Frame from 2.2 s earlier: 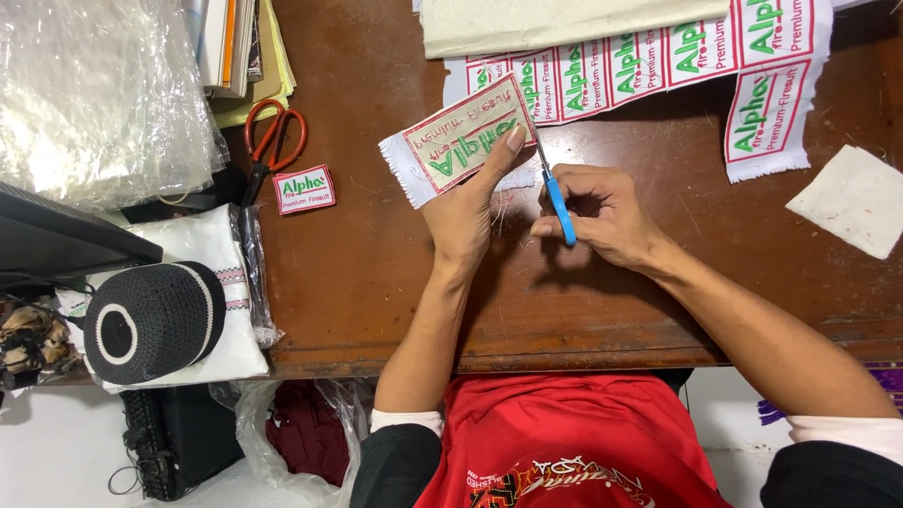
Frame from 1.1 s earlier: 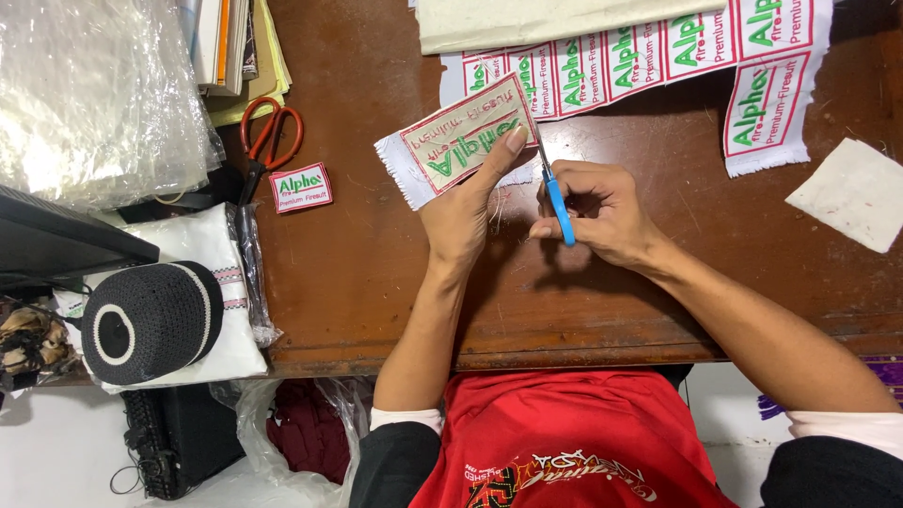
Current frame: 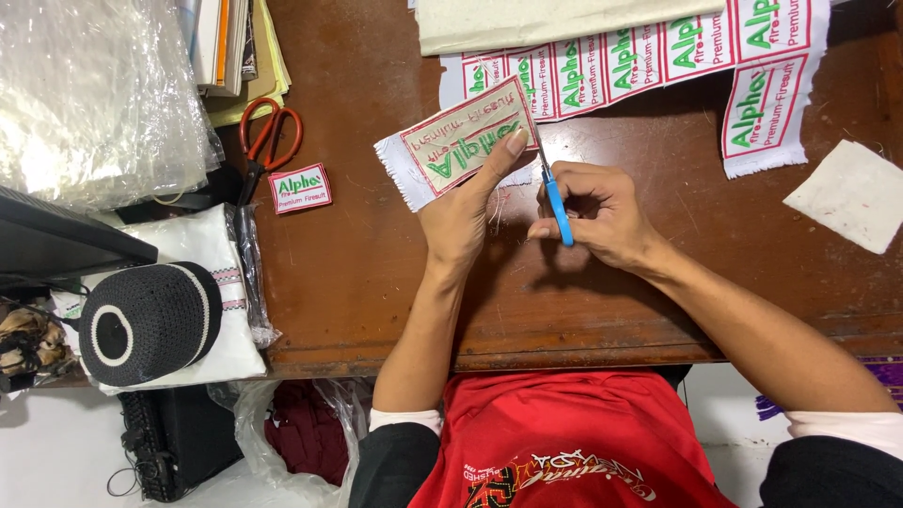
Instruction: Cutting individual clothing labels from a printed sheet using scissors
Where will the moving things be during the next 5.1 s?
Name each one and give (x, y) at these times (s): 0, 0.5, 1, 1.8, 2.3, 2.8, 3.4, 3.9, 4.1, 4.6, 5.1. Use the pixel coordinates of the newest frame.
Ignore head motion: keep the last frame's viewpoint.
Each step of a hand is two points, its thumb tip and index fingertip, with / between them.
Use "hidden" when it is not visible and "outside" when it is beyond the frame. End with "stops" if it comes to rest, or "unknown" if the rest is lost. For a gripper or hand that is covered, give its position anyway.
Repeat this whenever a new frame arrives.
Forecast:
left hand: (544, 132)/(513, 107) (545, 133)/(515, 110) (547, 144)/(514, 112) (547, 145)/(515, 115) (545, 143)/(512, 115) (543, 146)/(512, 116) (548, 144)/(520, 118) (548, 144)/(521, 119) (547, 145)/(516, 119) (553, 145)/(523, 117) (559, 144)/(530, 117)

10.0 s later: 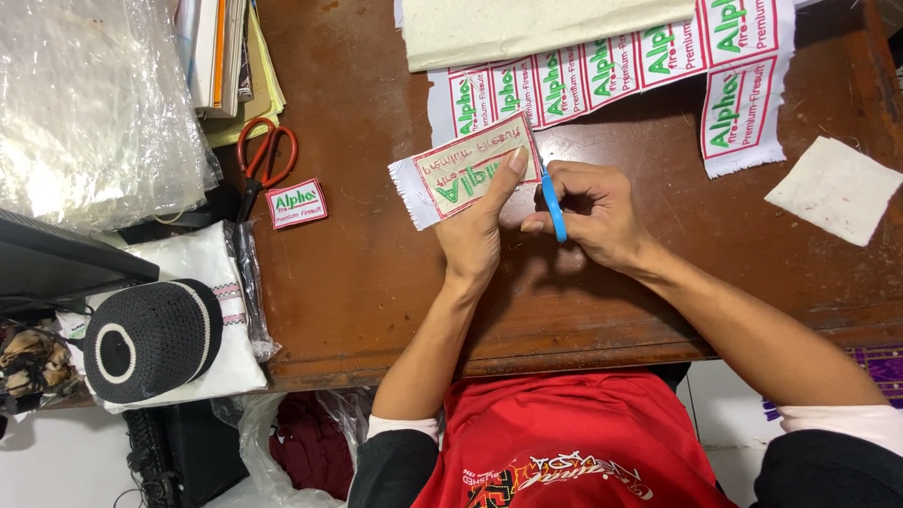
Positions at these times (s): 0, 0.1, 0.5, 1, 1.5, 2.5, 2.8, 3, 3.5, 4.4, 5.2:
left hand: (540, 152)/(514, 130) (540, 149)/(515, 129) (544, 154)/(516, 133) (542, 155)/(514, 132) (542, 155)/(512, 133) (551, 159)/(522, 139) (550, 156)/(519, 139) (552, 150)/(521, 146) (559, 149)/(523, 150) (558, 145)/(523, 150) (549, 144)/(519, 146)

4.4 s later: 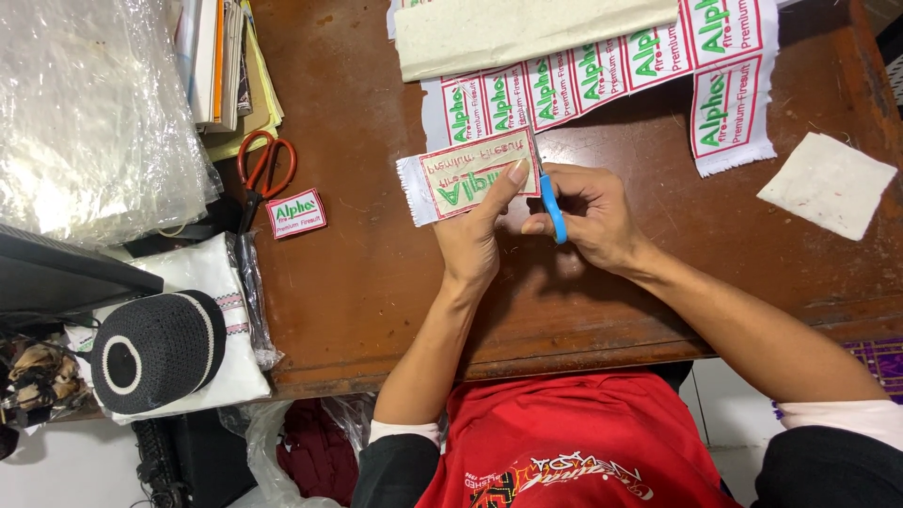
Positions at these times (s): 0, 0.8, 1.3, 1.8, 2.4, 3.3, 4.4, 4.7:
large Alpha fabric label with frayed edge: (468, 175) (457, 174) (484, 202) (497, 193) (450, 151) (445, 162) (443, 158) (437, 155)
blue-handled scissors: (545, 181) (540, 179) (590, 122) (617, 133) (584, 134) (529, 183) stops
left hand: (543, 149)/(510, 155) (534, 148)/(505, 151) (514, 187)/(504, 159) (516, 179)/(476, 123) (493, 139)/(487, 134) (512, 150)/(488, 129) (512, 150)/(502, 128) (506, 152)/(490, 127)
right hand: (517, 219)/(549, 227) (520, 228)/(546, 232) (549, 161)/(565, 173) (542, 182)/(567, 168) (525, 177)/(542, 163) (504, 232)/(523, 221) (498, 225)/(535, 232) (500, 234)/(533, 232)

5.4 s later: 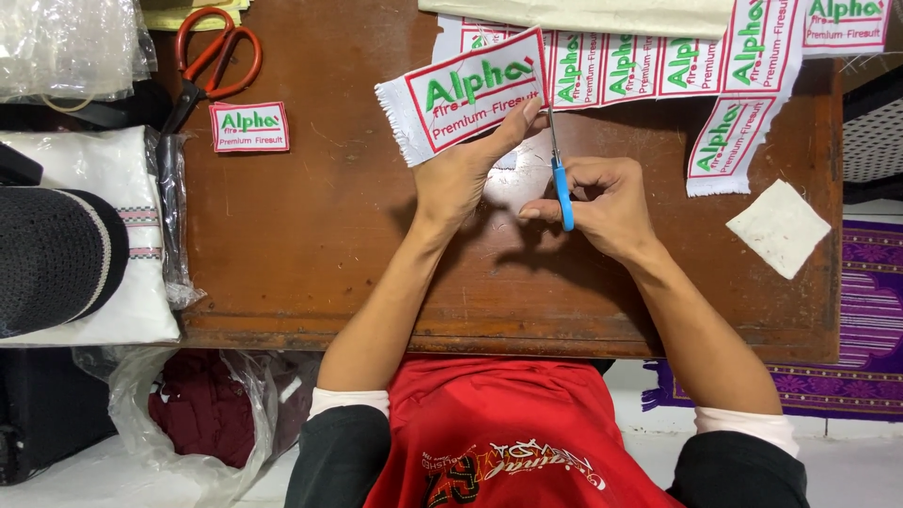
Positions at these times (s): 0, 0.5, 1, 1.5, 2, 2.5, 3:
right hand: (518, 213)/(559, 221) (518, 213)/(554, 220) (518, 214)/(573, 219) (518, 213)/(554, 228) (519, 212)/(572, 221) (520, 215)/(554, 221) (520, 217)/(539, 211)

